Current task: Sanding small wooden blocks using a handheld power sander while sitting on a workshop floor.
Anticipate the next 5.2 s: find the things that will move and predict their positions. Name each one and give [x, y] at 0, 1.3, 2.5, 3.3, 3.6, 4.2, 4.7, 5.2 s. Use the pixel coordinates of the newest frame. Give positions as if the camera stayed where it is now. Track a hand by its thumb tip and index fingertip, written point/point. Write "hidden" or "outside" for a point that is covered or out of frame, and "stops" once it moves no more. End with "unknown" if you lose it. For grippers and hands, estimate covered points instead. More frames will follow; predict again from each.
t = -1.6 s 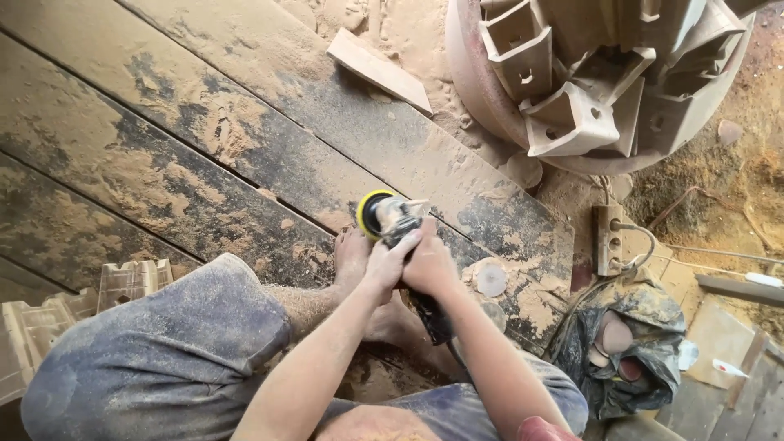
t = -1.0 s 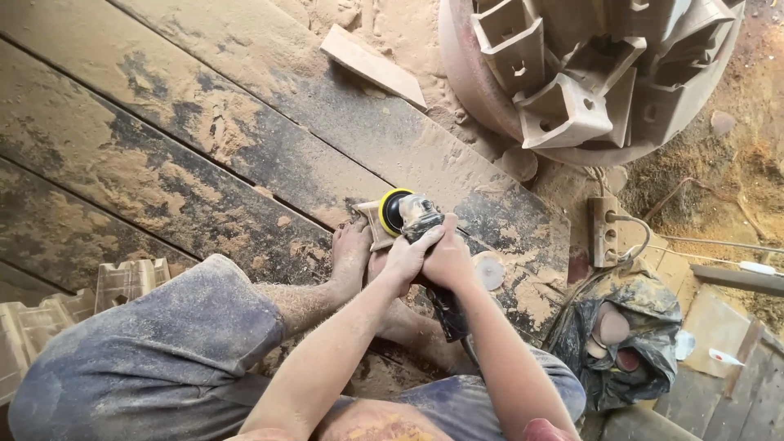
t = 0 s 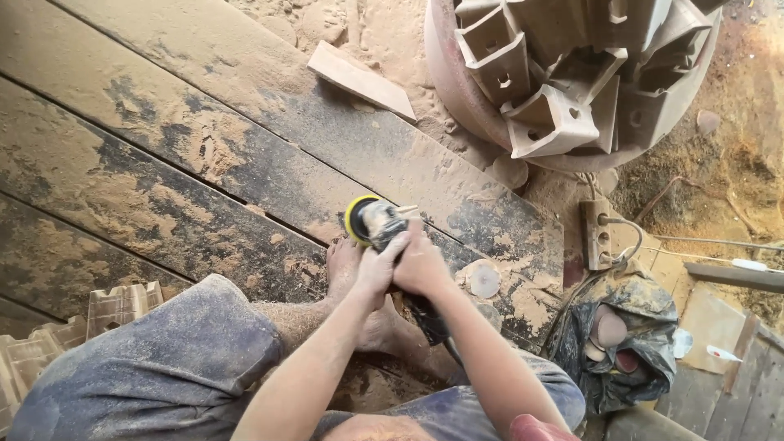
power sander with yellow disc: [394, 243] [497, 293] [392, 306] [421, 332] [413, 338] [403, 345] [423, 348] [435, 347]
carved wooden block with keyhole: hidden [383, 226] [341, 270] [352, 279] [352, 266] [356, 264] [363, 271] [365, 280]
left hand: [420, 232]/[410, 231] [353, 205]/[352, 217] [363, 306]/[357, 282] [375, 319]/[363, 306] [363, 312]/[355, 305] [356, 304]/[348, 301] [360, 307]/[350, 303] [358, 308]/[353, 310]
right hand: [400, 247]/[409, 235] [467, 302]/[508, 288] [375, 329]/[411, 292] [396, 352]/[433, 321] [388, 365]/[427, 330] [382, 375]/[419, 333] [398, 380]/[435, 337] [405, 376]/[440, 342]

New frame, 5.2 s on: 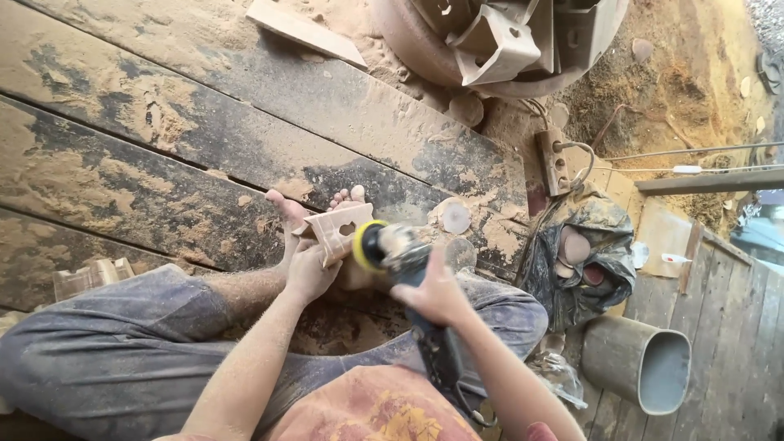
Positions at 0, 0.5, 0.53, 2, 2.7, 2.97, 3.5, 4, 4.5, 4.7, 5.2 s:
power sander with yellow disc: [414, 267] [418, 267] [409, 269] [419, 246] [434, 257] [381, 291] [398, 291] [425, 273] [450, 268] [449, 272] [378, 256]
carved wooden block with keyhole: [341, 232] [342, 236] [340, 236] [334, 218] [341, 232] [338, 228] [339, 234] [338, 239] [342, 248] [342, 246] [316, 222]
left hand: [339, 259]/[333, 261] [341, 262]/[337, 262] [341, 262]/[337, 262] [350, 255]/[336, 248] [347, 262]/[336, 257] [343, 265]/[330, 263] [345, 268]/[330, 265] [348, 266]/[332, 267] [352, 276]/[333, 258] [343, 271]/[326, 240] [342, 262]/[337, 242]
right hand: [389, 296]/[418, 263] [393, 290]/[426, 260] [385, 297]/[418, 264] [394, 266]/[429, 241] [410, 274]/[445, 251] [368, 317]/[397, 277] [384, 316]/[409, 280] [400, 292]/[430, 262] [419, 282]/[456, 260] [428, 287]/[463, 268] [360, 283]/[390, 244]

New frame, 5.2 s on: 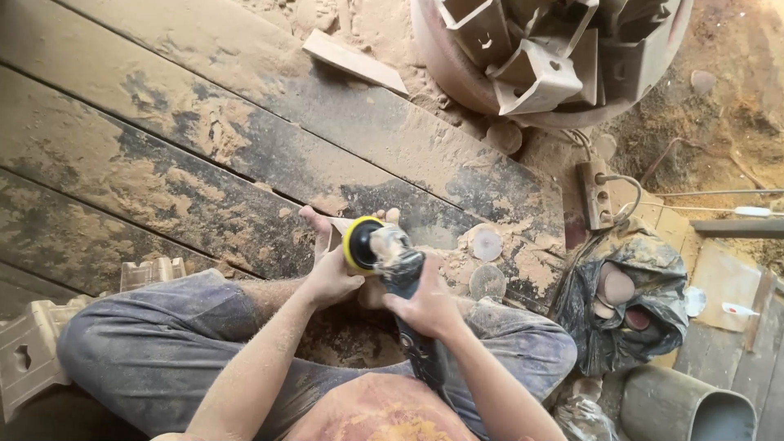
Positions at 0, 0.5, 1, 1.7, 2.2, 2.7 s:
power sander with yellow disc: [402, 276] [450, 278] [448, 282] [452, 294] [454, 293] [443, 299]
carved wooden block with keyhole: [347, 238] [367, 247] [367, 248] [374, 259] [376, 262] [368, 263]
left hand: [368, 279]/[365, 259] [368, 281]/[362, 268] [369, 285]/[358, 280] [371, 289]/[359, 287] [370, 286]/[365, 289] [371, 304]/[370, 277]
right hand: [382, 301]/[415, 266] [423, 297]/[460, 274] [427, 299]/[462, 277] [425, 315]/[463, 290] [431, 316]/[465, 287] [427, 321]/[452, 294]

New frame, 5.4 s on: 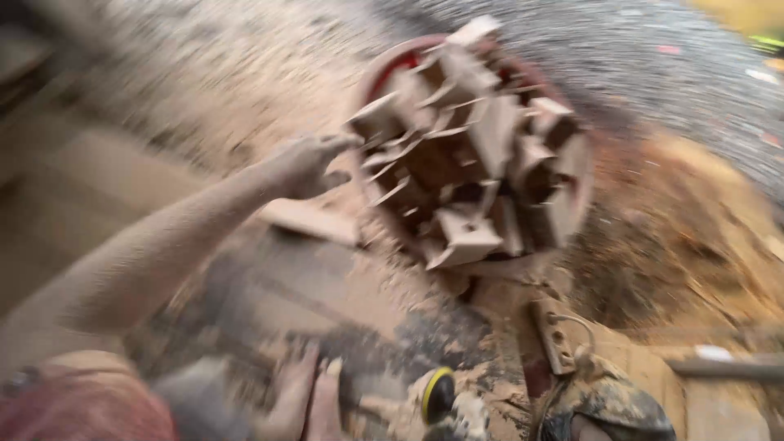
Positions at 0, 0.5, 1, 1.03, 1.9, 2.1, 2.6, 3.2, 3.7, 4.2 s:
carved wooden block with keyhole: hidden outside outside outside outside outside outside outside [297, 440] [305, 440]
left hand: [346, 176]/[358, 142] outside outside outside outside outside/[270, 434] outside outside outside outside

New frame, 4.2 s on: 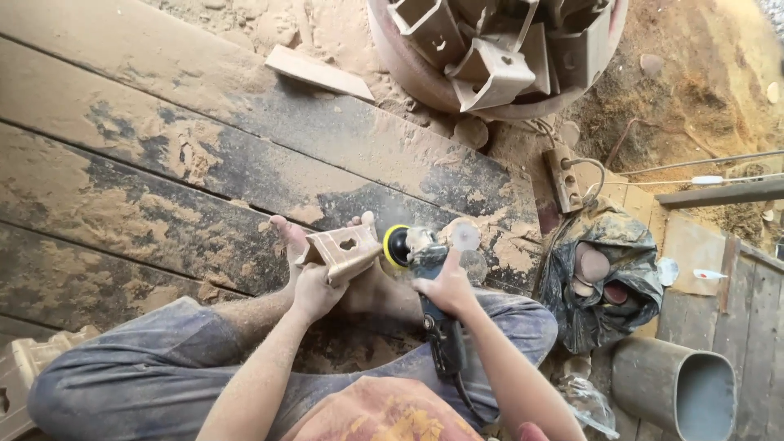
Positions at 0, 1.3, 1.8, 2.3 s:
power sander with yellow disc: [430, 267] [381, 290] [383, 278] [445, 287]
left hand: [344, 284]/[334, 282] [331, 284]/[328, 286] [342, 278]/[335, 284] [344, 277]/[350, 241]
right hand: [412, 287]/[443, 260] [378, 319]/[398, 277] [383, 307]/[399, 257] [430, 303]/[459, 279]

